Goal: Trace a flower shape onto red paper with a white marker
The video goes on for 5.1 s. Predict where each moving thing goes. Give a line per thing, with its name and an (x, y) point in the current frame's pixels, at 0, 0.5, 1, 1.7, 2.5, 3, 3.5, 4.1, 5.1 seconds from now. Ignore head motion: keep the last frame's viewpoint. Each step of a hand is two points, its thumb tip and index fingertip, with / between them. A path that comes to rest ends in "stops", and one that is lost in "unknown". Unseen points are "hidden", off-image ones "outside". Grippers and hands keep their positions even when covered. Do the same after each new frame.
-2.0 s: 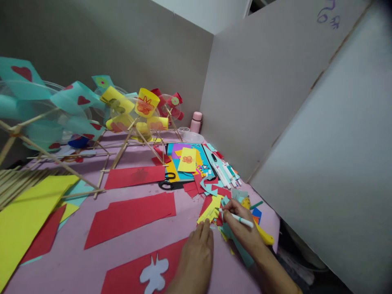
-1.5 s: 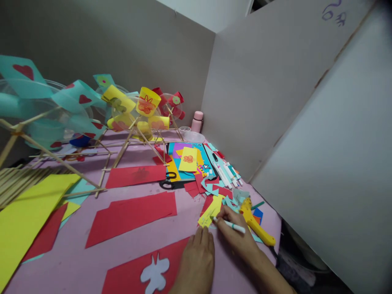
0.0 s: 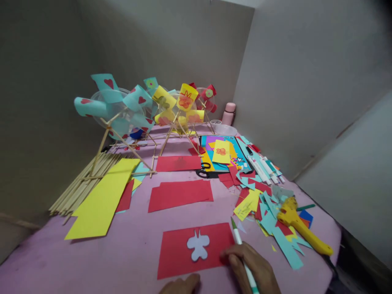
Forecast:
white marker with green tip: (243, 255) (221, 260) (219, 263) (220, 267) (219, 251) hidden hidden (233, 261) (222, 264)
right hand: (231, 256)/(224, 260) (214, 266)/(204, 261) (208, 264)/(205, 265) (212, 260)/(205, 265) (219, 264)/(206, 268) unknown

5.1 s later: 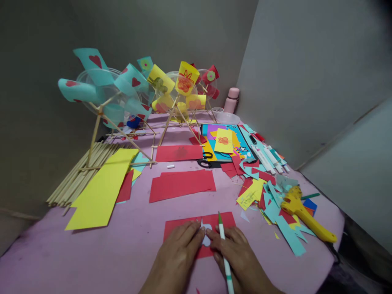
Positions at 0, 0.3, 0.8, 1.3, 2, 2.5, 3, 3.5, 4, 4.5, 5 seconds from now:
white marker with green tip: (225, 253) (238, 251) (236, 249) (225, 255) (224, 255) (246, 249) (221, 254) (222, 255) (224, 252) (217, 243) (227, 241)
left hand: (193, 243)/(208, 232) (199, 240)/(211, 232) (199, 242)/(210, 231) (200, 244)/(210, 232) (198, 263)/(205, 243) (199, 262)/(205, 242) (197, 262)/(205, 243) (196, 237)/(205, 237) (197, 244)/(207, 231) (193, 245)/(205, 230) (193, 240)/(206, 228)
right hand: (218, 246)/(205, 235) (227, 246)/(216, 241) (227, 245)/(217, 240) (219, 250)/(206, 239) (219, 250)/(207, 241) (234, 240)/(227, 233) (214, 248)/(205, 248) (221, 252)/(202, 234) (218, 248)/(202, 233) (219, 251)/(199, 234) (218, 239)/(204, 227)

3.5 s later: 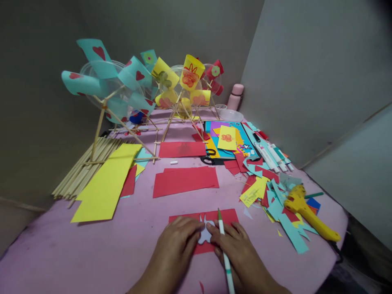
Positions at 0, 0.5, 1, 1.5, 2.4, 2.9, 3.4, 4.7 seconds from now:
white marker with green tip: (225, 249) (227, 247) (219, 238) (230, 236) (225, 241) (226, 234) (218, 223) (222, 236)
left hand: (199, 232)/(208, 231) (200, 238)/(210, 226) (196, 240)/(207, 225) (196, 234)/(209, 224) (197, 239)/(208, 227) (199, 241)/(207, 229) unknown
right hand: (224, 247)/(205, 229) (221, 243)/(205, 227) (222, 245)/(202, 228) (221, 234)/(207, 222) (219, 238)/(203, 227) (215, 233)/(208, 231) (210, 226)/(203, 222) (212, 231)/(203, 223)

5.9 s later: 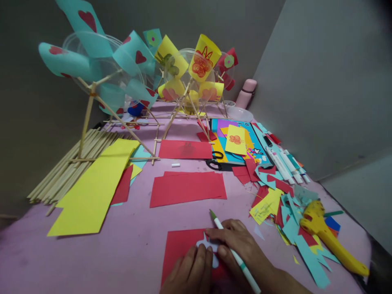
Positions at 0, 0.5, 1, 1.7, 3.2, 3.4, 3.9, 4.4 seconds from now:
white marker with green tip: (234, 252) (234, 257) (249, 244) (266, 239) (246, 245) (243, 246) stops
left hand: (213, 280)/(211, 255) (214, 282)/(211, 252) (209, 276)/(209, 252) (196, 267)/(214, 250) (202, 267)/(213, 250) stops
right hand: (221, 251)/(206, 239) (223, 252)/(208, 237) (233, 236)/(219, 230) (246, 221)/(233, 225) (219, 230)/(226, 251) (218, 233)/(223, 252) (217, 236)/(217, 255) (217, 238)/(215, 256)

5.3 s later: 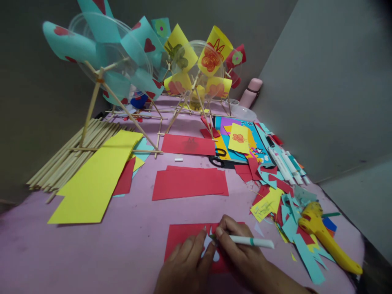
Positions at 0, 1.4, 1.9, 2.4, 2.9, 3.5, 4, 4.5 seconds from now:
white marker with green tip: (242, 240) (243, 236) (241, 238) (241, 237) (241, 235) (241, 233) (242, 233) (248, 233)
right hand: (217, 230)/(219, 247) (217, 224)/(223, 243) (216, 226)/(221, 245) (216, 226)/(223, 244) (217, 222)/(222, 241) (219, 222)/(220, 239) (219, 222)/(220, 236) (221, 218)/(226, 238)

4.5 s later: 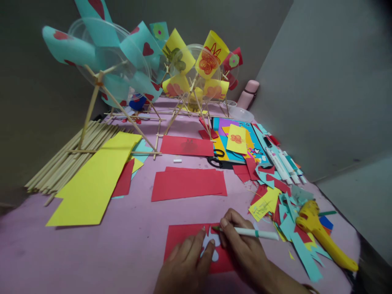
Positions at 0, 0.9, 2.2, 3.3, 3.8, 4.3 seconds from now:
left hand: (202, 259)/(212, 242) (199, 258)/(211, 243) (200, 258)/(210, 239) (198, 255)/(209, 237) (195, 255)/(210, 237) (190, 257)/(210, 237)

